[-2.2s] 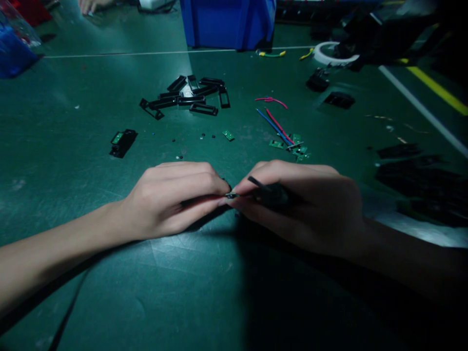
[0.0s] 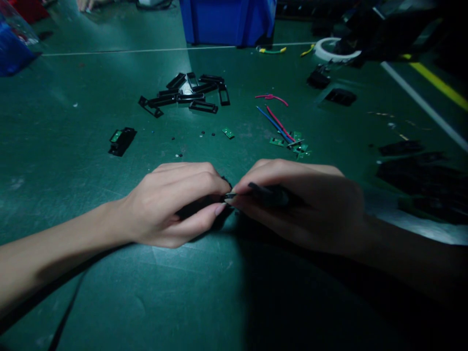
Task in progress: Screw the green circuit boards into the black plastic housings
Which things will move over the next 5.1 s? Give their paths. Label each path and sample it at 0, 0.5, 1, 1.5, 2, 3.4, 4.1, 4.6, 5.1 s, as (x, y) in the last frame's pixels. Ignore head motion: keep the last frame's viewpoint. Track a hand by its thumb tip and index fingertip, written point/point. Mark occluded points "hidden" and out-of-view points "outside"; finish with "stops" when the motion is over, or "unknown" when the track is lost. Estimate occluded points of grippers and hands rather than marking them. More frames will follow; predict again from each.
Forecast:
green-handled screwdriver: (271, 195) (270, 193) (269, 190) (266, 180) (266, 178) (264, 178) (262, 185) stops
small green circuit board: (230, 196) (229, 195) (230, 195) (227, 186) (229, 189) (226, 182) (225, 187) stops
left hand: (226, 207)/(231, 207) (226, 205)/(229, 203) (225, 201)/(231, 203) (222, 196)/(230, 195) (219, 197)/(231, 194) (223, 196)/(230, 183) (223, 184)/(225, 192) (223, 186)/(224, 197) (222, 187)/(223, 199)
right hand: (236, 203)/(234, 198) (235, 202)/(234, 201) (234, 205)/(233, 199) (237, 192)/(231, 182) (238, 189)/(232, 181) (234, 191)/(239, 186) (236, 200)/(234, 194) (231, 203)/(235, 193) (231, 199)/(234, 196)

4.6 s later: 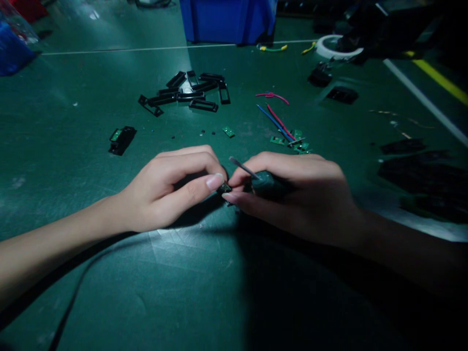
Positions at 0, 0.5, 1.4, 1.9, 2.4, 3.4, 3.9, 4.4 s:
green-handled screwdriver: (261, 181) (259, 182) (263, 180) (267, 178) (269, 166) (262, 177) (266, 173) (266, 176)
left hand: (223, 184)/(224, 195) (222, 185)/(222, 198) (221, 183)/(220, 199) (220, 181)/(222, 196) (218, 177)/(218, 193) (220, 183)/(222, 196) (220, 175)/(215, 195) (221, 176)/(215, 195)
right hand: (230, 201)/(235, 192) (230, 197)/(234, 194) (233, 198)/(236, 192) (234, 199)/(237, 191) (234, 191)/(239, 187) (228, 202)/(239, 195) (233, 194)/(238, 191) (230, 196)/(236, 193)

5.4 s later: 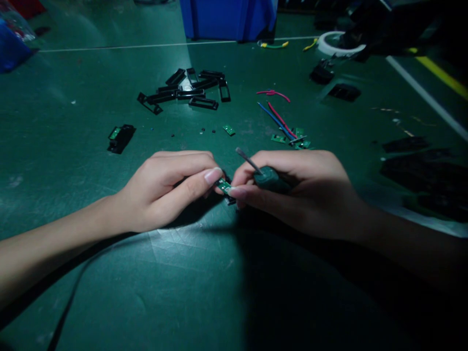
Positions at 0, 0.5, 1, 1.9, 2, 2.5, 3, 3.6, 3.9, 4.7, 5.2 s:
small green circuit board: (224, 185) (224, 185) (226, 184) (226, 184) (226, 184) (227, 185) (227, 186) (227, 185) (228, 185) (226, 183) (223, 175)
left hand: (221, 177)/(216, 196) (222, 177)/(219, 194) (221, 177)/(215, 196) (220, 177)/(220, 192) (221, 176)/(220, 192) (221, 179)/(223, 193) (221, 182)/(220, 194) (221, 180)/(222, 194) (221, 181)/(221, 194) (222, 177)/(220, 193) (218, 163)/(212, 187)
right hand: (229, 199)/(238, 197) (231, 198)/(239, 196) (228, 196)/(238, 193) (229, 196)/(238, 195) (230, 197)/(239, 195) (228, 201)/(237, 195) (228, 201)/(240, 196) (228, 200)/(239, 194) (230, 203)/(240, 194) (232, 199)/(238, 194) (237, 192)/(247, 193)

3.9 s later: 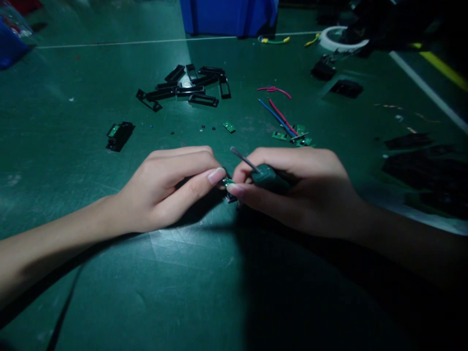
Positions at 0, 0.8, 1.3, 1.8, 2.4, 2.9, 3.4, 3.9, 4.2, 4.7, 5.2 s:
green-handled screwdriver: (262, 174) (263, 173) (270, 165) (270, 159) (279, 144) (272, 145) (264, 154) (259, 161) (257, 163) stops
small green circuit board: (228, 182) (227, 180) (223, 171) (224, 171) (225, 168) (226, 158) (229, 176) (230, 179) (229, 179) (222, 164) (219, 162)
left hand: (222, 178)/(222, 191) (222, 174)/(221, 190) (218, 160)/(213, 184) (217, 161)/(213, 186) (218, 165)/(222, 180) (221, 162)/(224, 169) (232, 190)/(230, 180) (235, 200)/(222, 184) (237, 199)/(220, 180) (236, 180)/(220, 163) (232, 176)/(212, 167)
right hand: (231, 200)/(240, 191) (233, 197)/(239, 191) (237, 189)/(247, 190) (234, 172)/(240, 184) (238, 158)/(245, 166) (237, 154)/(244, 164) (234, 166)/(239, 175) (236, 176)/(230, 174) (235, 178)/(225, 172) (239, 191)/(216, 164) (238, 182)/(218, 158)

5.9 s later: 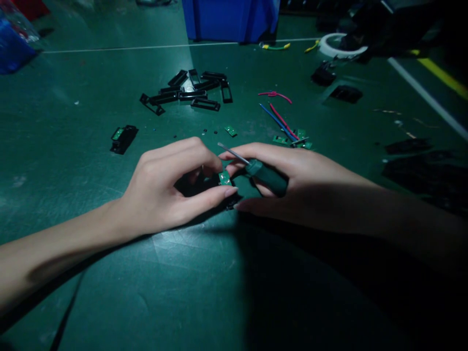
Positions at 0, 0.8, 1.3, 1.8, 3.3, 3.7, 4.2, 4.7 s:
small green circuit board: (224, 178) (226, 190) (227, 189) (226, 191) (226, 191) (227, 192) (227, 186) (224, 182)
black plastic housing: (230, 196) (228, 191) (228, 189) (227, 190) (228, 190) (228, 190) (228, 188) (226, 184)
left hand: (236, 193)/(224, 179) (232, 203)/(228, 184) (231, 203)/(230, 181) (230, 203)/(229, 181) (228, 206)/(226, 182) (228, 205)/(229, 179) (229, 203)/(237, 174) (231, 199)/(233, 172)
right hand: (240, 201)/(217, 164) (234, 205)/(214, 164) (232, 204)/(216, 166) (231, 204)/(218, 168) (232, 202)/(218, 169) (234, 201)/(219, 169) (235, 199)/(216, 153) (236, 196)/(216, 151)

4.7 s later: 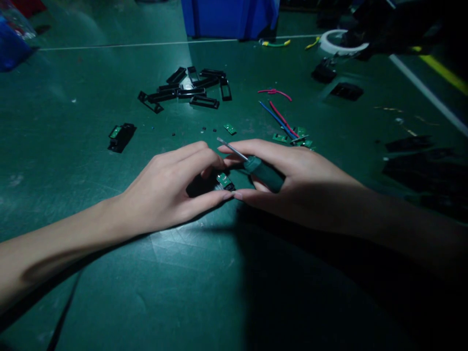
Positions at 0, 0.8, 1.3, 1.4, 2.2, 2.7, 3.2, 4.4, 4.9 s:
green-handled screwdriver: (253, 164) (268, 156) (283, 161) (279, 168) (273, 205) (269, 206) stops
small green circuit board: (223, 180) (224, 172) (224, 171) (222, 171) (221, 167) (225, 169) stops
black plastic housing: (224, 182) (225, 175) (225, 174) (223, 175) (221, 169) (226, 172) stops
left hand: (229, 197)/(232, 170) (223, 184)/(215, 177) (223, 182)/(215, 175) (224, 184)/(215, 174) (211, 192)/(212, 166) (206, 203)/(218, 169) (207, 195)/(221, 174) (205, 193)/(219, 175) (206, 191)/(216, 184)
right hand: (235, 194)/(215, 149) (249, 165)/(235, 147) (259, 173)/(248, 163) (258, 177)/(246, 168) (268, 201)/(244, 183) (262, 201)/(243, 186) (262, 203)/(240, 185) stops

